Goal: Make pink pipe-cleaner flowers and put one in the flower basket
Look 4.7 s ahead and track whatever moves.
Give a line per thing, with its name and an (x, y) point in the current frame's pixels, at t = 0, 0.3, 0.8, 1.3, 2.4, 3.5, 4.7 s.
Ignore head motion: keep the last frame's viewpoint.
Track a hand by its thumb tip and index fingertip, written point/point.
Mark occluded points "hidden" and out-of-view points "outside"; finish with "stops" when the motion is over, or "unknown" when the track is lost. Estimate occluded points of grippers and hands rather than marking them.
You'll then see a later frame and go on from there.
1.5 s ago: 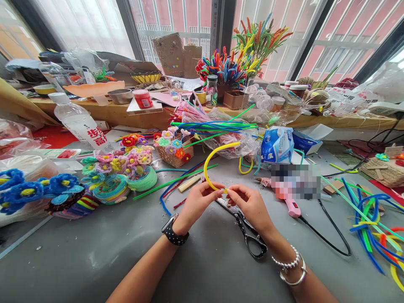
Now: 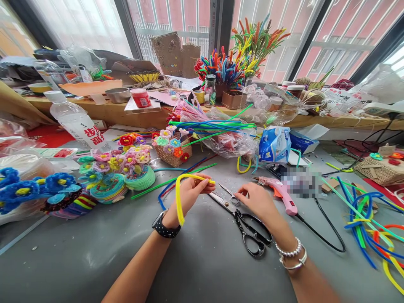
yellow pipe cleaner: (179, 180) (174, 182) (198, 195) (198, 201) (222, 195) (237, 157) (230, 151)
small silver scissors: (230, 194) (232, 194) (232, 191) (235, 181) (257, 168) (228, 187) (226, 192)
left hand: (212, 179)/(210, 179) (208, 176)/(210, 180) (204, 175)/(211, 171) (200, 177)/(203, 164) (194, 170)/(195, 170) (220, 187)/(215, 184) (212, 184)/(211, 185)
right hand: (236, 193)/(239, 197) (242, 200)/(240, 203) (238, 195)/(240, 198) (234, 187)/(235, 187) (255, 172)/(254, 174) (221, 192)/(221, 196) (224, 199)/(231, 202)

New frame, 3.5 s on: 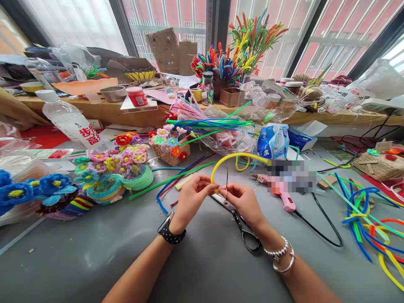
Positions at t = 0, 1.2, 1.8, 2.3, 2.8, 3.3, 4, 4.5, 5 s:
yellow pipe cleaner: (235, 155) (228, 149) (229, 151) (229, 151) (232, 154) (231, 158) (233, 161) (232, 158) (231, 153)
small silver scissors: (227, 185) (225, 191) (224, 190) (226, 189) (226, 190) (224, 194) (221, 196) (224, 197) (224, 194)
left hand: (219, 186)/(213, 182) (210, 183)/(209, 183) (211, 184)/(211, 186) (211, 184)/(211, 186) (212, 185)/(212, 187) (210, 184)/(211, 186) (208, 182)/(210, 183) (210, 185)/(214, 188) (212, 182)/(211, 181)
right hand: (219, 191)/(219, 194) (222, 197)/(230, 200) (224, 197)/(230, 198) (228, 196)/(232, 194) (226, 197)/(232, 196) (223, 199)/(230, 204) (221, 201)/(230, 212) (219, 204)/(233, 212) (225, 199)/(231, 208)

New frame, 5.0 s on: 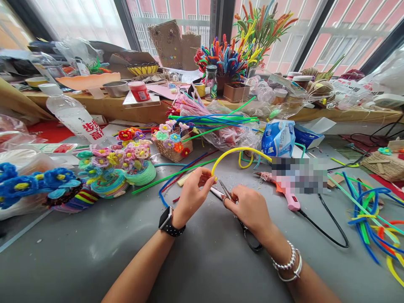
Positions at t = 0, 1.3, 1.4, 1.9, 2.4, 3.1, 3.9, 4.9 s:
yellow pipe cleaner: (235, 150) (241, 180) (243, 183) (243, 191) (245, 191) (249, 190) (239, 181) (225, 145)
left hand: (215, 179)/(213, 177) (214, 182)/(215, 183) (213, 183)/(216, 184) (213, 184)/(217, 185) (214, 184)/(218, 185) (215, 185)/(218, 186) (213, 181)/(214, 183) (219, 179)/(214, 181)
right hand: (227, 196)/(234, 205) (217, 196)/(227, 201) (217, 196)/(226, 200) (216, 195)/(224, 200) (216, 196)/(224, 202) (217, 197)/(223, 205) (219, 192)/(228, 205) (228, 189)/(218, 181)

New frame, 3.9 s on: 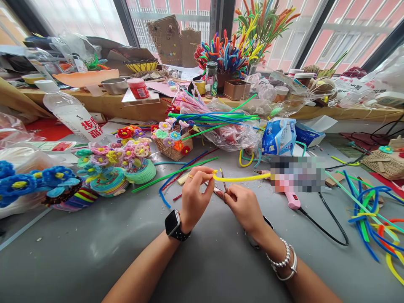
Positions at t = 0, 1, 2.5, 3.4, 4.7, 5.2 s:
yellow pipe cleaner: (240, 179) (226, 143) (205, 136) (244, 174) (250, 174) (251, 174)
small silver scissors: (225, 186) (228, 184) (236, 178) (222, 186) stops
left hand: (214, 180)/(214, 181) (219, 178)/(215, 180) (211, 172)/(206, 172) (212, 181)/(216, 183) (215, 182)/(219, 183) (216, 183)/(221, 183)
right hand: (219, 191)/(229, 203) (229, 188)/(219, 180) (239, 184)/(238, 187) (219, 192)/(227, 194) stops

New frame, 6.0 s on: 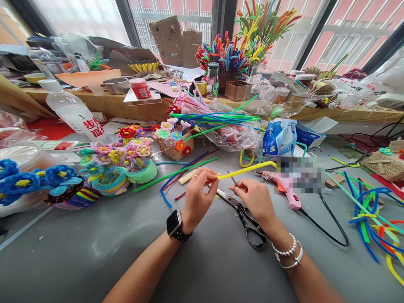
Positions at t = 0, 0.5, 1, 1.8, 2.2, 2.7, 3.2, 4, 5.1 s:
yellow pipe cleaner: (245, 170) (218, 139) (214, 146) (210, 147) (208, 150) (202, 150) (209, 149) (210, 150) (231, 150)
small silver scissors: (235, 182) hidden hidden (224, 180) (224, 180) (222, 180) (222, 179) (224, 181) (227, 183)
left hand: (218, 181)/(218, 182) (221, 179)/(218, 182) (225, 182)/(224, 187) (225, 183)/(225, 188) (227, 184)/(225, 185) (224, 183)/(223, 183) (227, 183)/(222, 184) (223, 181)/(221, 181) (222, 182)/(218, 179)
right hand: (232, 185)/(237, 194) (229, 185)/(225, 181) (229, 184)/(227, 188) (230, 183)/(228, 184) (229, 182)/(226, 192) (229, 184)/(224, 185) (231, 186)/(225, 184) (229, 189)/(223, 182) (228, 185)/(225, 189)

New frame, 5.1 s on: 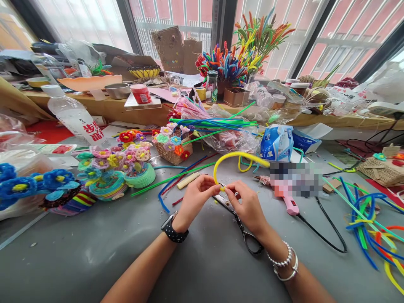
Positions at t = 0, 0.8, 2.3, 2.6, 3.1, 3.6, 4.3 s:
yellow pipe cleaner: (230, 155) (197, 166) (207, 153) (192, 148) (189, 158) (183, 149) (173, 148)
left hand: (221, 186)/(217, 184) (223, 189)/(221, 185) (223, 190)/(221, 191) (214, 180)/(213, 180) (209, 175)/(208, 177) (209, 175)/(209, 174) (194, 165)/(198, 170)
right hand: (227, 190)/(223, 194) (230, 188)/(226, 192) (229, 194)/(223, 191) (236, 197)/(239, 198) (245, 226)/(246, 225) (247, 236)/(248, 232) (247, 229)/(252, 251)

